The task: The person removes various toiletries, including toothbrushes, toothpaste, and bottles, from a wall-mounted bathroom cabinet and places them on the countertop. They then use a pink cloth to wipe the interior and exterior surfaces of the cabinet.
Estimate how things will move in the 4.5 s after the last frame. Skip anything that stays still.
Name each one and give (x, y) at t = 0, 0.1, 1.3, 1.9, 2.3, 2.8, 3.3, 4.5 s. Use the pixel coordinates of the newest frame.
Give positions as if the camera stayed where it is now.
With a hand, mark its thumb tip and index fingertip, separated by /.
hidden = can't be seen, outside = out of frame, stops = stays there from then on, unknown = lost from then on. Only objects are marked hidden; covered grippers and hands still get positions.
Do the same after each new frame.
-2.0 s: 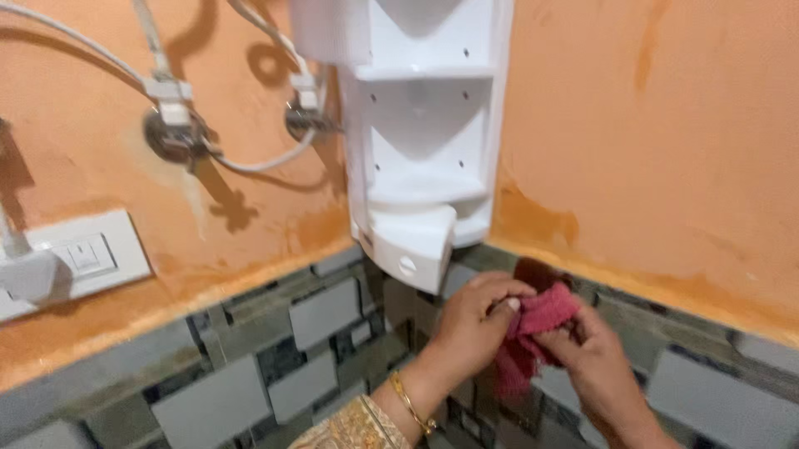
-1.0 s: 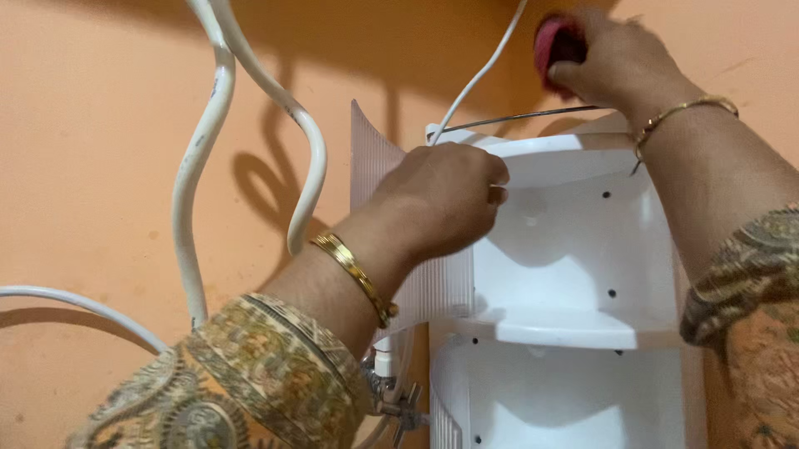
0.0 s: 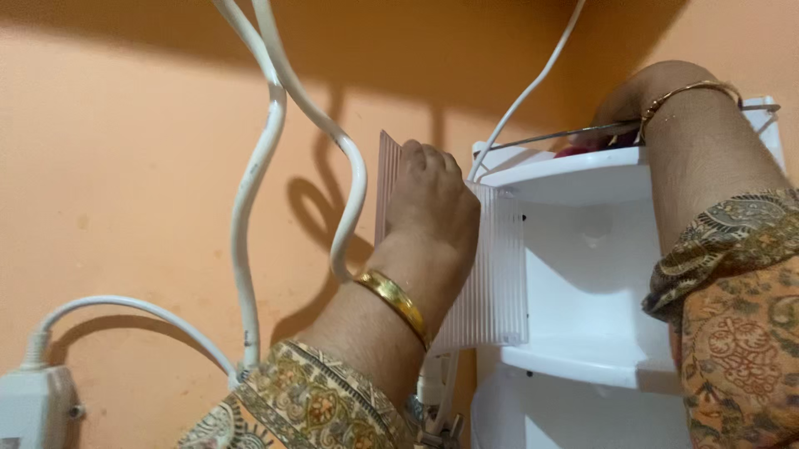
pink and maroon cloth: (593, 143) (578, 149) (562, 147) (546, 154) (567, 101) (513, 144) (596, 136) (500, 140)
left hand: (453, 234)/(443, 189) (457, 233)/(446, 187) (452, 221)/(437, 184) (447, 224)/(433, 182) (447, 226)/(434, 185) (446, 223)/(439, 166) (456, 226)/(441, 191) (450, 222)/(439, 182)
right hand: (564, 136)/(600, 157) (548, 130)/(580, 157) (537, 107)/(547, 149) (530, 140)/(560, 160) (589, 56)/(592, 62) (500, 129)/(511, 148) (577, 130)/(594, 147) (495, 172)/(494, 159)

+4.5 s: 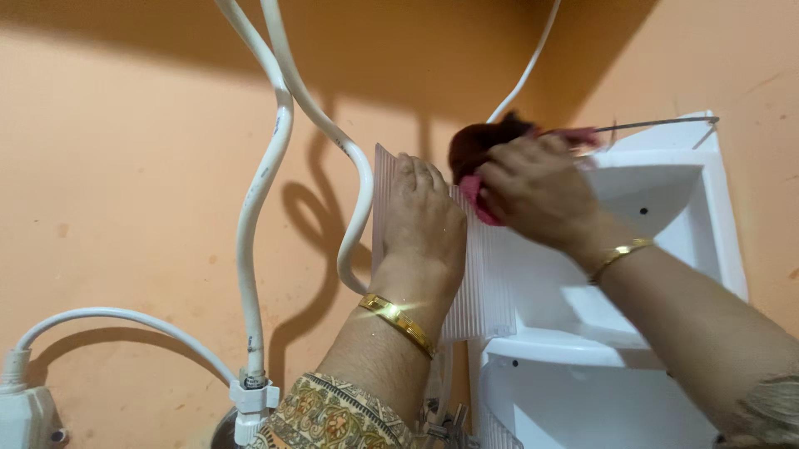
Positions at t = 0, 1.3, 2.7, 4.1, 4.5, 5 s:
pink and maroon cloth: (489, 152) (535, 247) (597, 236) (499, 222) (534, 220) (614, 238)
left hand: (446, 228)/(433, 191) (445, 235)/(432, 200) (489, 346)/(491, 280) (490, 352)/(489, 296) (490, 356)/(489, 297) (492, 349)/(492, 310)
right hand: (486, 182)/(484, 170) (544, 255)/(546, 244) (600, 214)/(612, 203) (507, 223)/(500, 205) (541, 229)/(528, 207) (606, 255)/(597, 238)

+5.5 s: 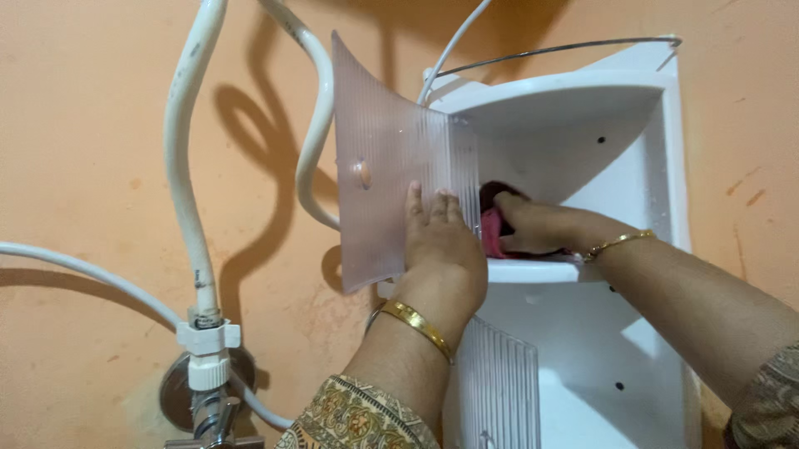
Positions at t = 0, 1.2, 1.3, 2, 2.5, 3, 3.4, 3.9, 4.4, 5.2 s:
pink and maroon cloth: (499, 224) (583, 135) (571, 164) (523, 239) (490, 170) (535, 232) (506, 254) (576, 244) (522, 280) hidden
translucent ribbed cabinet door: (406, 185) (408, 185) (413, 185) (411, 185) (412, 182) (411, 185) (408, 186) (416, 183) (463, 298) (463, 298)
translucent ribbed cabinet door: (499, 389) (499, 389) (499, 389) (499, 389) (499, 389) (499, 389) (499, 389) (499, 389) (499, 389) (529, 373)
left hand: (463, 267)/(463, 230) (467, 276)/(456, 239) (466, 276)/(456, 239) (463, 269)/(463, 242) (474, 264)/(464, 243) (463, 267)/(463, 244) (460, 265)/(462, 239) (472, 276)/(462, 255) (503, 272)/(485, 295) outside/(647, 432)
right hand: (498, 244)/(500, 217) (601, 153)/(606, 144) (589, 179)/(584, 165) (520, 232)/(523, 230) (482, 153)/(489, 146) (527, 215)/(518, 219) (494, 245)/(503, 264) (583, 246)/(605, 267) (520, 266)/(544, 266) (545, 400)/(556, 384)

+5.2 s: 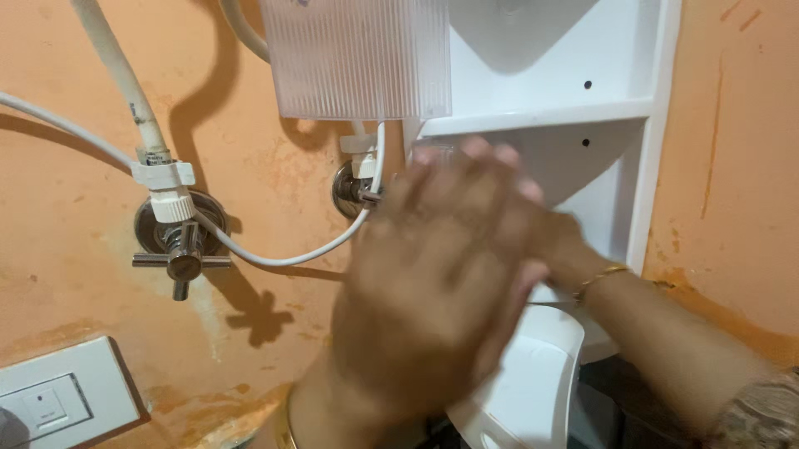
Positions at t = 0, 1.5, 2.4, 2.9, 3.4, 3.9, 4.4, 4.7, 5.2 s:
pink and maroon cloth: hidden (508, 153) (490, 188) (460, 189) (449, 210) (447, 208) (529, 417) (495, 400) (475, 384)
translucent ribbed cabinet door: (431, 152) (447, 211) (431, 211) (423, 210) (425, 210) (430, 216) (423, 267) stops
white swivel drawer: (524, 380) (524, 380) (524, 380) (524, 380) (524, 380) (524, 380) (516, 444) (502, 438) (506, 427)
left hand: (547, 263)/(528, 193) (502, 309)/(500, 273) (497, 320)/(500, 277) (479, 316)/(512, 260) (524, 346)/(525, 265) (545, 365)/(532, 274) (464, 376)/(444, 311) (467, 400)/(384, 321) (454, 407)/(408, 350)
right hand: (499, 242)/(512, 230) (511, 179)/(500, 157) (482, 191)/(489, 168) (463, 202)/(457, 191) (437, 269)/(427, 270) (417, 260)/(407, 275) (480, 391)/(480, 386) (464, 397)/(440, 373) (465, 428)/(449, 395)

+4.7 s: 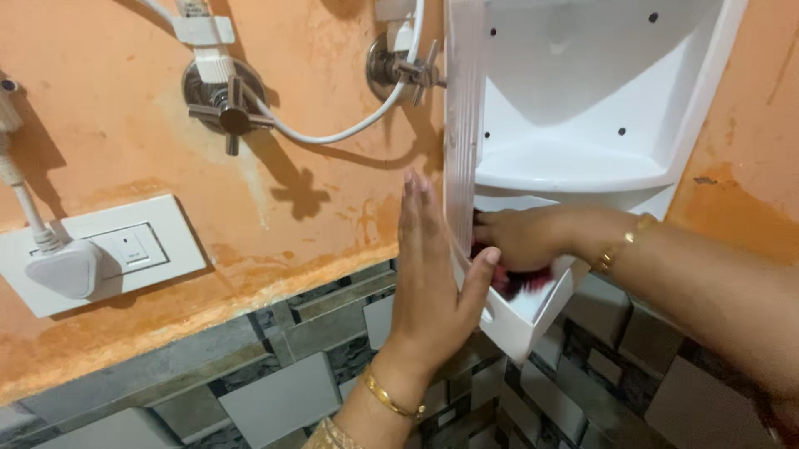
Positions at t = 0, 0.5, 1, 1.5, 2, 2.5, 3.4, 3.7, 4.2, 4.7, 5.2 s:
pink and maroon cloth: (514, 274) (498, 259) (516, 274) (609, 157) (519, 145) (517, 158) (562, 154) (528, 175) (542, 176) (634, 208) (558, 218)
translucent ribbed cabinet door: (462, 112) (462, 112) (462, 112) (462, 112) (462, 112) (462, 112) (473, 113) (477, 107) (477, 110) (471, 205) (471, 205)
white swivel drawer: (518, 297) (519, 297) (518, 293) (524, 273) (526, 268) (533, 266) (537, 264) (535, 266) (539, 267) (494, 268) (468, 256)
left hand: (492, 251)/(421, 179) (479, 264)/(438, 224) (489, 265)/(446, 225) (492, 261)/(447, 225) (493, 265)/(446, 227) (499, 260)/(450, 220) (511, 264)/(467, 217) (513, 263)/(472, 217) (511, 270)/(466, 218) (419, 253)/(410, 228) (366, 251)/(367, 237)
right hand: (486, 269)/(465, 252) (485, 292)/(473, 270) (513, 278)/(498, 264) (612, 149)/(613, 127) (529, 158)/(536, 168) (533, 162)/(514, 163) (586, 173)/(587, 174) (545, 196)/(540, 184) (555, 203)/(545, 175) (650, 224)/(651, 206) (549, 219)/(562, 229)

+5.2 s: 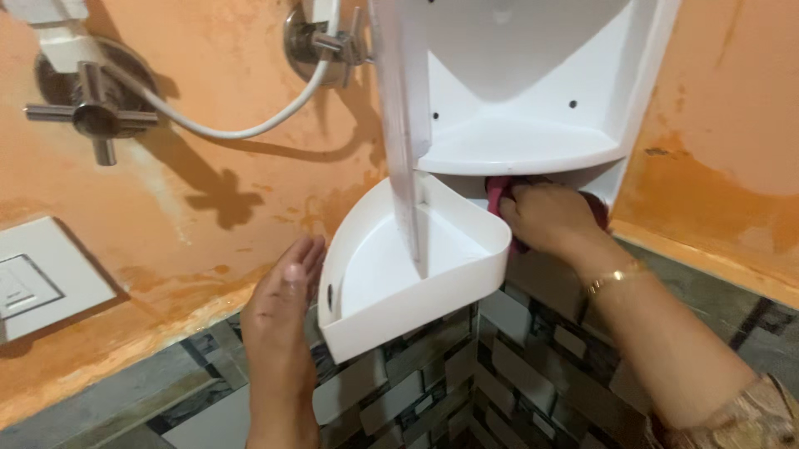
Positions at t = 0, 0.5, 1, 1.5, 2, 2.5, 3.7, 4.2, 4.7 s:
pink and maroon cloth: (512, 200) (563, 192) (486, 189) (530, 227) (527, 234) (476, 208) (526, 218) (463, 210) (495, 204)
white swivel drawer: (406, 264) (401, 270) (413, 277) (413, 277) (413, 277) (413, 277) (413, 277) (348, 251) (336, 243)
left hand: (297, 261)/(303, 241) (314, 307)/(326, 280) (444, 350)/(447, 341) (500, 366)/(503, 359) (521, 371)/(525, 362) (500, 356)/(503, 353) (529, 293)/(499, 249) (479, 271)/(450, 234) (500, 259)/(476, 218)
right hand: (502, 202)/(516, 210) (447, 190)/(439, 188) (483, 207)/(493, 198) (543, 244)/(544, 221) (536, 247)/(533, 227) (463, 207)/(454, 191) (504, 252)/(509, 239) (451, 227)/(449, 209) (498, 192)/(516, 207)

